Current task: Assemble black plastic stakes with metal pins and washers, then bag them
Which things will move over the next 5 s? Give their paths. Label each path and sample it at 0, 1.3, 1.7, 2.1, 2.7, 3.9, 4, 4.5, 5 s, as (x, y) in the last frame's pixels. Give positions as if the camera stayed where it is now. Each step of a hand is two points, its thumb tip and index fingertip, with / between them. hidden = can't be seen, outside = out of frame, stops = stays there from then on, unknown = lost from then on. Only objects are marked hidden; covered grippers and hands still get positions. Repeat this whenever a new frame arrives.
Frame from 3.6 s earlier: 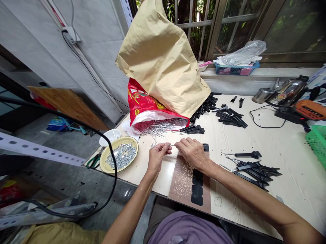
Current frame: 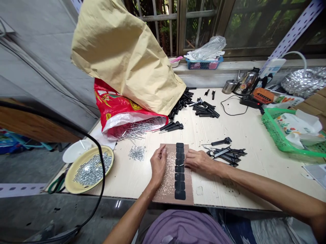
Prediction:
black plastic stake with metal pin: hidden (170, 141) (177, 147) (180, 148) (181, 150) (186, 154) (189, 156) (196, 162) (197, 158)
left hand: (166, 150)/(165, 145) (146, 148)/(148, 148) (154, 148)/(155, 148) (158, 147)/(159, 147) (159, 149)/(160, 148) (168, 152)/(168, 154) (172, 152)/(173, 154) (167, 149)/(166, 144) (167, 149)/(164, 145)
right hand: (188, 162)/(188, 162) (161, 143)/(157, 141) (164, 149)/(162, 147) (166, 148)/(166, 149) (167, 149)/(169, 150) (174, 153)/(176, 157) (178, 153)/(179, 156) (186, 157)/(186, 159) (186, 157)/(187, 161)

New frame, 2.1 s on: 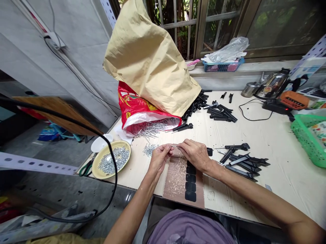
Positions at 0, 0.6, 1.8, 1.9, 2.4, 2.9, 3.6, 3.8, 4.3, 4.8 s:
black plastic stake with metal pin: (194, 148) (194, 151) (199, 155) (202, 157) (209, 165) (210, 161) (211, 156) (218, 152) hidden hidden
left hand: (172, 146)/(173, 146) (173, 147)/(174, 147) (181, 151)/(181, 153) (185, 152)/(185, 154) (180, 149)/(179, 144) (180, 149)/(177, 144) (180, 149)/(177, 144) (179, 149)/(176, 144) (160, 149)/(161, 146) (158, 147)/(159, 147)
right hand: (180, 147)/(180, 148) (180, 149)/(182, 150) (187, 153)/(189, 158) (191, 154)/(192, 157) (199, 158)/(199, 161) (199, 158)/(199, 163) (199, 157)/(199, 160) (207, 151)/(208, 153) (179, 133)/(179, 133) (179, 132)/(179, 133)

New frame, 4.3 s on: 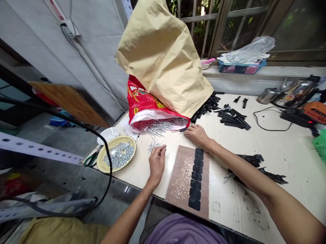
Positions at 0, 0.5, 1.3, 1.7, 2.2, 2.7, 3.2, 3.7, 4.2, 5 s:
black plastic stake with metal pin: hidden (191, 131) (199, 148) (203, 151) (205, 154) (204, 155) (205, 157) (205, 157) (207, 158) (221, 158)
left hand: (166, 150)/(168, 147) (163, 146)/(164, 147) (176, 146)/(175, 147) (180, 147)/(180, 148) (183, 148)/(183, 151) (184, 149)/(183, 150) (184, 149)/(183, 153) (187, 150)/(185, 154) (187, 150)/(185, 155) unknown
right hand: (186, 135)/(186, 135) (187, 133)/(186, 134) (184, 148)/(183, 147) (188, 149)/(188, 148) (190, 151)/(190, 151) (190, 150)/(190, 151) (191, 153)/(191, 153) (192, 153)/(191, 153) (194, 154)/(194, 155) (210, 156)/(209, 157)

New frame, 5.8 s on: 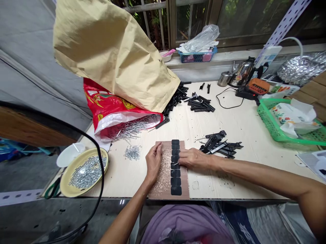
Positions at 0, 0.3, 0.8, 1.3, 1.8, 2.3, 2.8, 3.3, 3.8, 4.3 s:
black plastic stake with metal pin: (192, 159) (190, 148) (210, 146) hidden hidden hidden hidden hidden hidden hidden
black plastic stake with metal pin: (162, 123) (162, 123) (162, 123) (161, 126) (165, 128) (171, 143) (178, 144) (180, 146) stops
left hand: (160, 147)/(161, 142) (160, 147)/(160, 143) (159, 148)/(161, 144) (147, 154)/(149, 148) (139, 149)/(141, 150) (146, 145)/(147, 145) (155, 143)/(156, 143) (159, 144)/(160, 145) (161, 145)/(162, 148) (162, 145)/(163, 148)
right hand: (180, 153)/(181, 157) (180, 149)/(182, 152) (199, 147)/(201, 149) (156, 132)/(154, 131) (156, 131)/(154, 131) (157, 144)/(154, 143) (164, 145)/(163, 145) (167, 146)/(168, 147) (168, 147)/(170, 148) (169, 146)/(171, 148)

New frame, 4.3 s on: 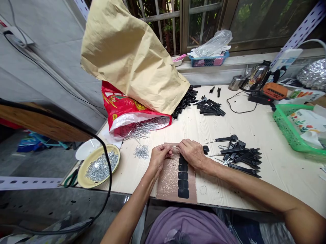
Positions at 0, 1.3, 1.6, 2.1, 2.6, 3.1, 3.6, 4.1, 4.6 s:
black plastic stake with metal pin: (191, 148) (194, 147) (194, 147) (197, 145) (198, 149) (196, 149) (196, 151) stops
left hand: (172, 145)/(172, 149) (175, 145)/(175, 150) (175, 144)/(174, 149) (177, 143)/(178, 147) (176, 145)/(175, 147) (177, 144)/(177, 144) (178, 145)/(178, 145) (178, 144)/(178, 143) (179, 145)/(179, 146)
right hand: (179, 147)/(181, 149) (181, 148)/(182, 149) (181, 147)/(182, 149) (184, 145)/(184, 146) (185, 148)/(184, 147) (183, 147)/(179, 144) (184, 148)/(183, 147) stops

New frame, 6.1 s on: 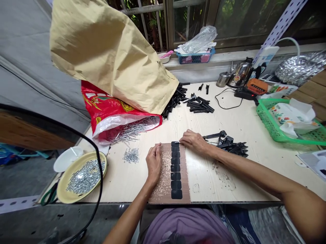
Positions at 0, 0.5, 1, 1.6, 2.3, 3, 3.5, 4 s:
black plastic stake with metal pin: (193, 141) (194, 145) (221, 143) hidden hidden hidden hidden hidden
bunch of black plastic stakes: (200, 105) (200, 105) (200, 105) (200, 105) (177, 134) (174, 129) (177, 124) (166, 125)
left hand: (160, 147)/(162, 144) (159, 148)/(161, 144) (159, 147)/(161, 145) (161, 146)/(162, 144) (180, 124)/(179, 126) (175, 119)/(174, 117) (177, 116)/(176, 113) (168, 120)/(165, 117)
right hand: (181, 144)/(180, 146) (184, 146)/(181, 146) (207, 142)/(208, 144) (198, 111)/(198, 110) (191, 117)/(188, 111) (203, 107)/(204, 99) (178, 121)/(176, 114) (184, 109)/(185, 109)

